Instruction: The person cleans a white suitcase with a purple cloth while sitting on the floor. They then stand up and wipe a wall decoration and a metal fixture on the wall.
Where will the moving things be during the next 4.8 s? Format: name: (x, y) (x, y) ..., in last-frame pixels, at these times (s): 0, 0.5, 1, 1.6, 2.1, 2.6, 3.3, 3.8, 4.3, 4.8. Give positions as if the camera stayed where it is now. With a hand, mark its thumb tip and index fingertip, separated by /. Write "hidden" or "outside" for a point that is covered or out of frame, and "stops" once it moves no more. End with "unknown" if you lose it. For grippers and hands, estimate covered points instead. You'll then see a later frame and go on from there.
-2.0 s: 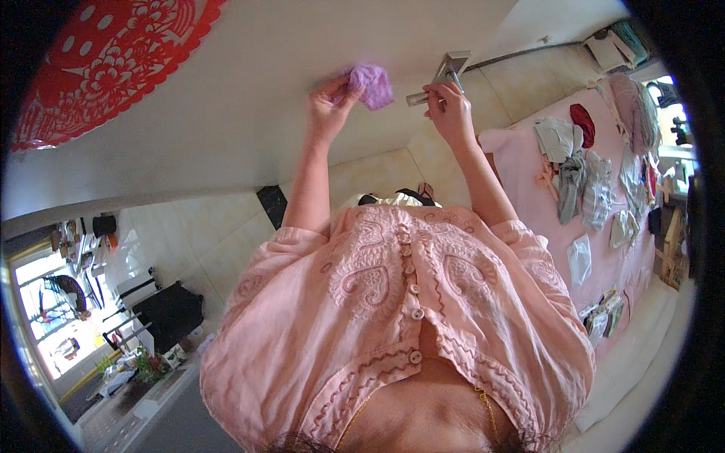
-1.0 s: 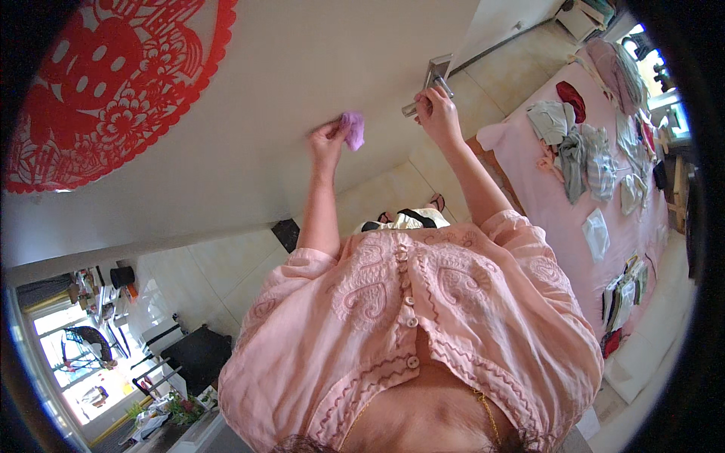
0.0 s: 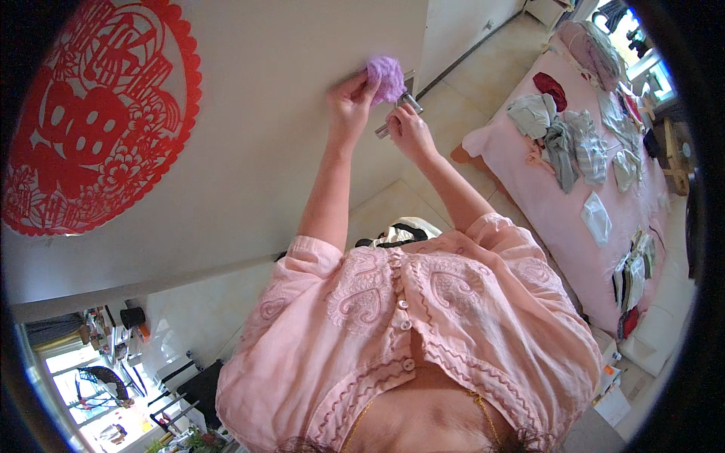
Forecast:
purple cloth: (385, 79) (328, 120) (326, 149) (319, 149) (312, 131) (315, 156) (310, 175) (264, 186) (235, 201) (305, 172)
left hand: (378, 83)/(380, 79) (314, 120)/(314, 115) (316, 145)/(314, 143) (310, 149)/(308, 144) (298, 139)/(309, 134) (283, 201)/(289, 199) (307, 258)/(307, 258) (311, 213)/(291, 210) (305, 224)/(292, 221) (306, 234)/(294, 231)
right hand: (393, 119)/(394, 120) (392, 126)/(392, 126) (390, 124)/(390, 126) (394, 122)/(393, 120) (320, 123)/(308, 138) (307, 145)/(315, 152) (310, 185)/(320, 181) (261, 187)/(266, 187) (236, 211)/(229, 207) (314, 185)/(309, 177)

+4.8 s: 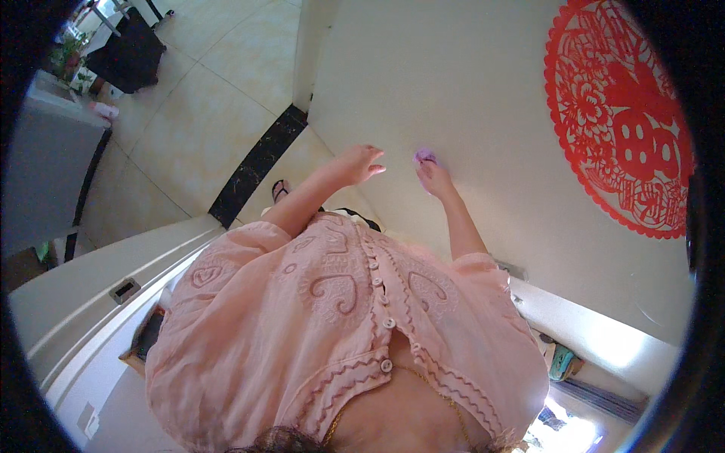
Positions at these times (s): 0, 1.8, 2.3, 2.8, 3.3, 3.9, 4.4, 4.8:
purple cloth: (425, 159) (450, 108) (480, 150) (431, 42) (500, 157) (497, 170) (434, 53) (466, 119)
left hand: (383, 170)/(380, 153) (422, 136)/(425, 130) (435, 128)/(441, 126) (397, 48)/(395, 52) (390, 40)/(389, 47) (425, 57)/(423, 64) (407, 26)/(407, 29) (407, 26)/(402, 33)
right hand: (414, 167)/(417, 160) (443, 112)/(445, 96) (479, 164)/(479, 150) (429, 56)/(432, 41) (500, 167)/(500, 155) (495, 180)/(501, 169) (420, 54)/(431, 38) (460, 128)/(467, 113)

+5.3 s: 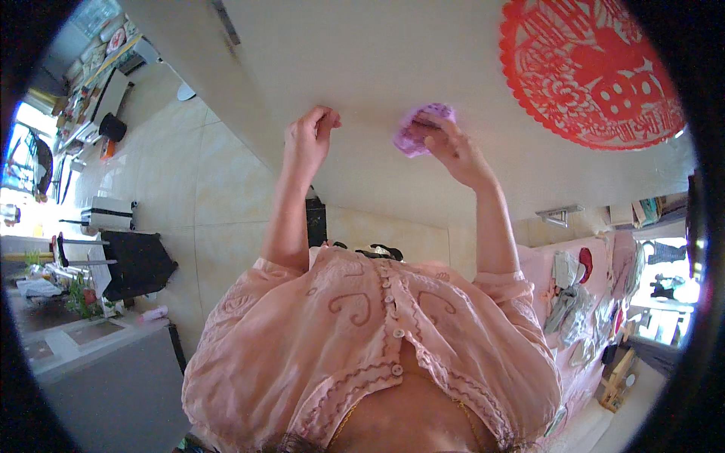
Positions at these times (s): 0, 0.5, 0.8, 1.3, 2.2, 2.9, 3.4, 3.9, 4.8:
purple cloth: (424, 128) (307, 103) (379, 118) (504, 161) (319, 113) (440, 142) (517, 169) (386, 133) (465, 154)
left hand: (332, 114)/(334, 117) (295, 140)/(298, 141) (343, 136)/(344, 136) (412, 142)/(410, 142) (294, 134)/(298, 135) (385, 139)/(388, 141) (430, 150)/(427, 152) (352, 125)/(353, 126) (442, 151)/(443, 147)
right hand: (425, 142)/(420, 116) (306, 115)/(299, 93) (382, 129)/(373, 108) (510, 170)/(502, 156) (320, 124)/(311, 103) (443, 154)/(433, 136) (520, 178)/(513, 161) (388, 146)/(378, 130) (469, 169)/(458, 150)

